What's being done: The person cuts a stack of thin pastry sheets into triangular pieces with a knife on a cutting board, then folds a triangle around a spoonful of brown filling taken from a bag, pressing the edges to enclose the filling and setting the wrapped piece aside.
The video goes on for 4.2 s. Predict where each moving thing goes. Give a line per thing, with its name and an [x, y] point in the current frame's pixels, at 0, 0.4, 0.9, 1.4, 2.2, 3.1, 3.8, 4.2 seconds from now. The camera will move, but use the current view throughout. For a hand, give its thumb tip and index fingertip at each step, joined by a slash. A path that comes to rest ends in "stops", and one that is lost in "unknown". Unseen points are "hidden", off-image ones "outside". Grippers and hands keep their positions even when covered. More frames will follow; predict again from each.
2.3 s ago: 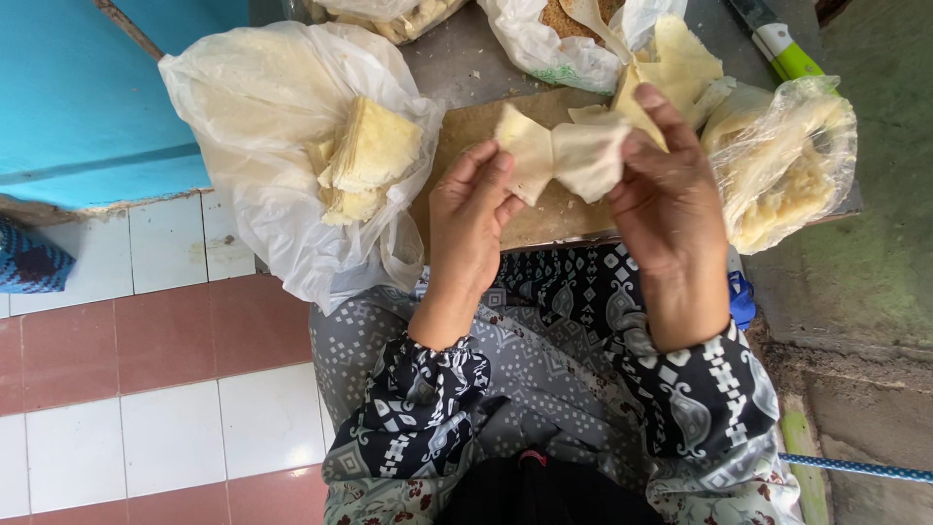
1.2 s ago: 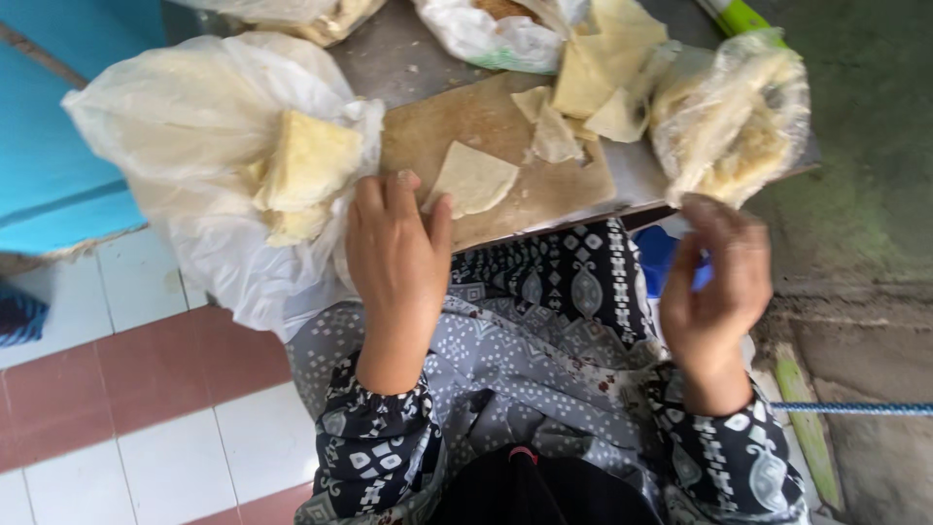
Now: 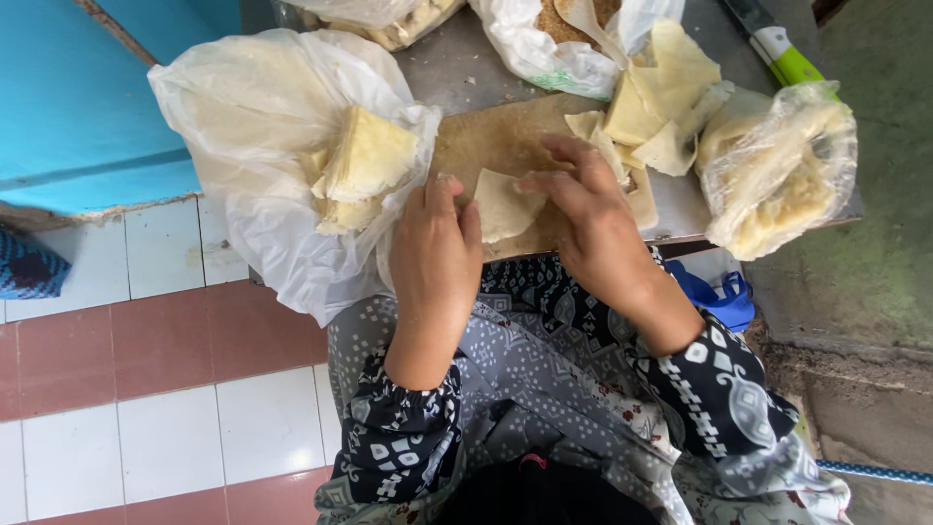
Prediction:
white plastic spoon: [588, 22] [588, 22] [588, 22] [585, 21] [594, 16] [540, 217] [567, 147] [594, 64]
left hand: [473, 206]/[458, 191] [478, 229]/[457, 225] [479, 226]/[459, 224] [483, 224]/[461, 217] [482, 221]/[470, 201] [480, 228]/[461, 191] [487, 220]/[473, 184] [496, 227]/[488, 211]
right hand: [567, 212]/[527, 181] [550, 211]/[503, 171] [544, 214]/[491, 161] [621, 54]/[637, 3] [644, 6]/outside [605, 230]/[632, 169] [608, 197]/[603, 173] [546, 190]/[546, 104]

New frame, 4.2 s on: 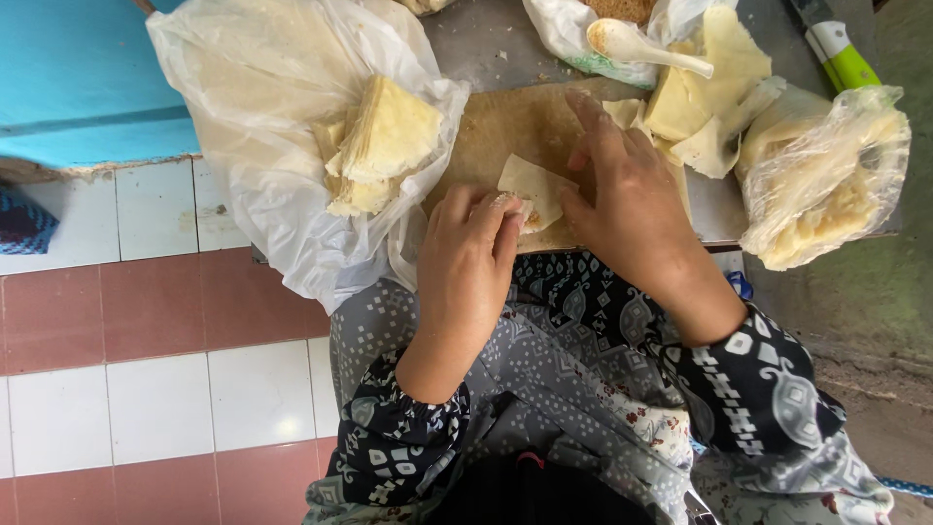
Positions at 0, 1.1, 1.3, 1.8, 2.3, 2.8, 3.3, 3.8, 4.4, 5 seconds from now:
triangular pastry wrapper: [534, 194] [527, 195] [526, 194] [525, 197] [526, 195] [523, 195] [523, 187] stops
left hand: [518, 218]/[511, 200] [518, 216]/[513, 197] [516, 220]/[511, 203] [519, 221]/[519, 201] [516, 229]/[521, 207] [531, 239]/[522, 209] [529, 231]/[519, 205] [514, 201]/[508, 196] [516, 218]/[507, 200] [508, 197]/[497, 187]
right hand: [572, 181]/[584, 89] [549, 212]/[559, 97] [549, 204]/[568, 95] [556, 212]/[548, 124] [555, 229]/[538, 165] [549, 213]/[566, 124] [538, 230]/[543, 151] [537, 196]/[542, 86] [527, 216]/[517, 132] [531, 211]/[526, 110]

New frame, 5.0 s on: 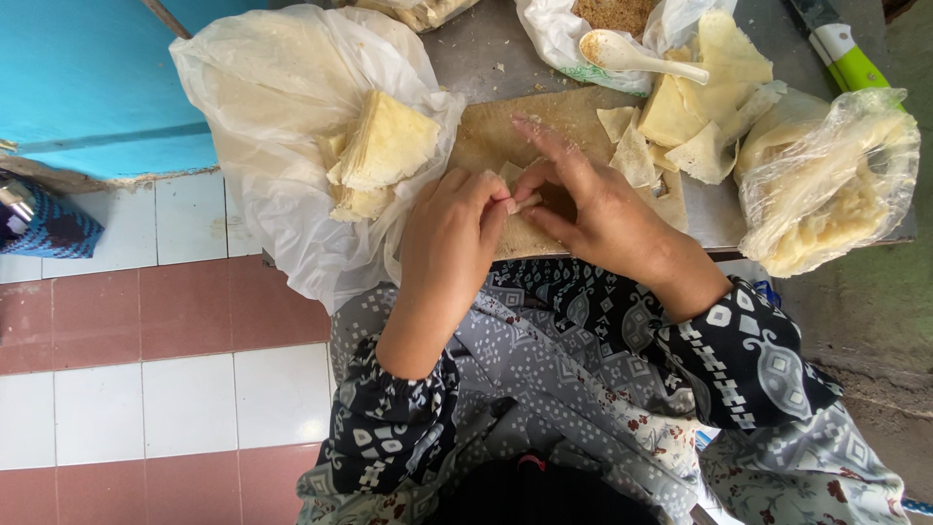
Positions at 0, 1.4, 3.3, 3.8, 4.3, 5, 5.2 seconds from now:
thin triangular pastry wrapper: [700, 155] [700, 155] [700, 155] [700, 155] [659, 175] [566, 220] [556, 198]
left hand: [507, 203]/[496, 194] [507, 209]/[496, 172] [343, 171]/[278, 161] [616, 190]/[603, 186] [590, 191]/[595, 165] [537, 212]/[531, 160] [560, 218]/[552, 183]
right hand: [529, 216]/[519, 119] [515, 203]/[501, 121] [872, 104]/outside [722, 227]/[824, 153] [698, 151]/[774, 32] [579, 206]/[635, 83] [595, 202]/[672, 86]

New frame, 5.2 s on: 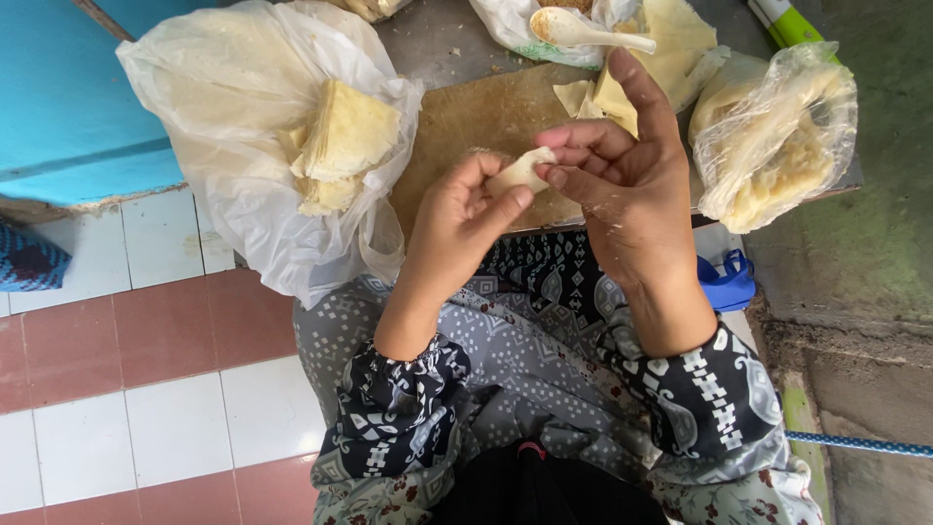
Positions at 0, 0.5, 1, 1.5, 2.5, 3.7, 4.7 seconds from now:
thin triangular pastry wrapper: [520, 174] [505, 184] [490, 171] stops
small pastry scrap: hidden hidden hidden hidden [523, 194] [491, 197] [491, 197]
left hand: [527, 194]/[516, 161] [498, 180]/[492, 168] [465, 178]/[455, 138] [462, 176]/[450, 142] [521, 211]/[499, 166] [446, 213]/[457, 153] [433, 190]/[425, 166]
right hand: [558, 175]/[620, 55] [537, 179]/[584, 73] [746, 247]/[757, 199] [770, 256]/[749, 229] [541, 193]/[602, 100] [782, 252]/[777, 190] [693, 232]/[678, 212]

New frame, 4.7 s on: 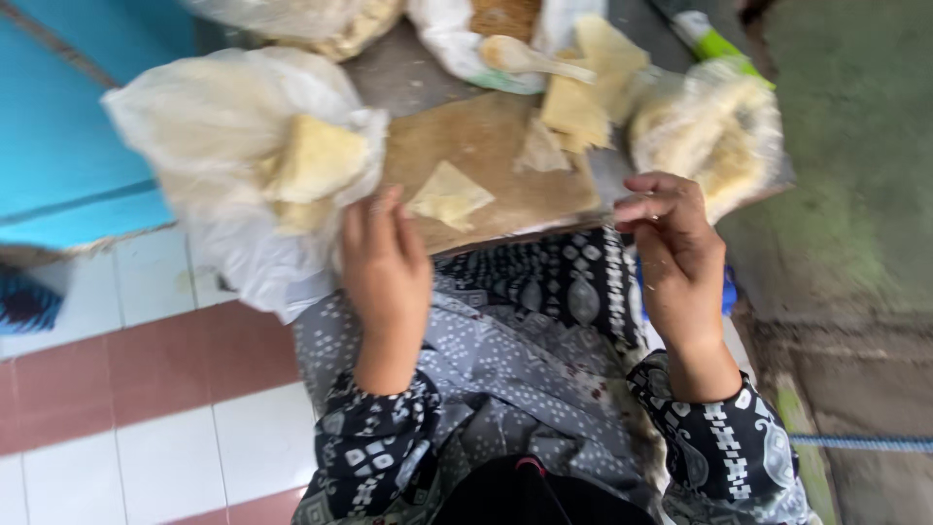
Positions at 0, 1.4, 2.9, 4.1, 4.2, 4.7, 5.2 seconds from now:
white plastic spoon: [529, 60] [527, 60] [507, 173] [515, 31] stops
left hand: [401, 209]/[392, 187] [432, 203]/[418, 177] [423, 208]/[406, 176] [446, 209]/[418, 155] [448, 211]/[421, 158] [448, 211]/[424, 160] [443, 216]/[442, 198]
right hand: [644, 234]/[626, 216] [571, 79]/[573, 23] [558, 158]/[580, 107] [507, 170]/[487, 73] [494, 201]/[477, 98] [475, 196]/[476, 88] [485, 225]/[448, 157]

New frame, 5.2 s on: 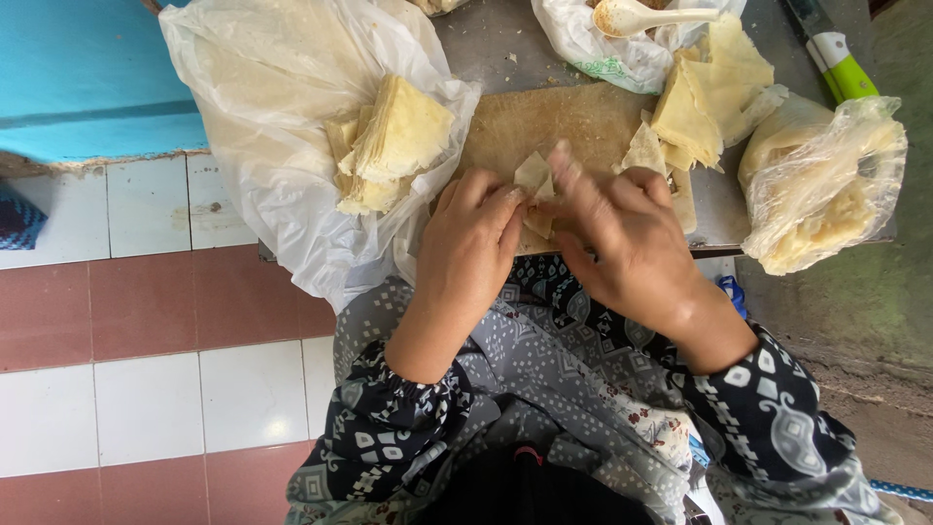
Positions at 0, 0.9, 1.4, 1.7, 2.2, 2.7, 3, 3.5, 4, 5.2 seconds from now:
thin triangular pastry wrapper: [536, 191] [531, 185] [528, 181] [526, 178] [522, 181] [514, 184] [514, 185] [518, 175] [527, 176] [539, 170]
left hand: [517, 214]/[521, 194] [522, 194]/[516, 184] [518, 208]/[518, 191] [515, 184]/[512, 184] [514, 202]/[511, 188] [512, 199]/[510, 171] [517, 195]/[527, 148] [518, 179]/[518, 143] [516, 181]/[528, 130] [508, 176]/[529, 110]
right hand: [562, 233]/[556, 156] [544, 205]/[577, 108] [543, 205]/[569, 94] [545, 194]/[580, 81] [545, 188]/[567, 86] [532, 200]/[546, 105] [529, 197]/[555, 95] [529, 196]/[557, 91] [530, 194]/[559, 89] [539, 180]/[581, 89]

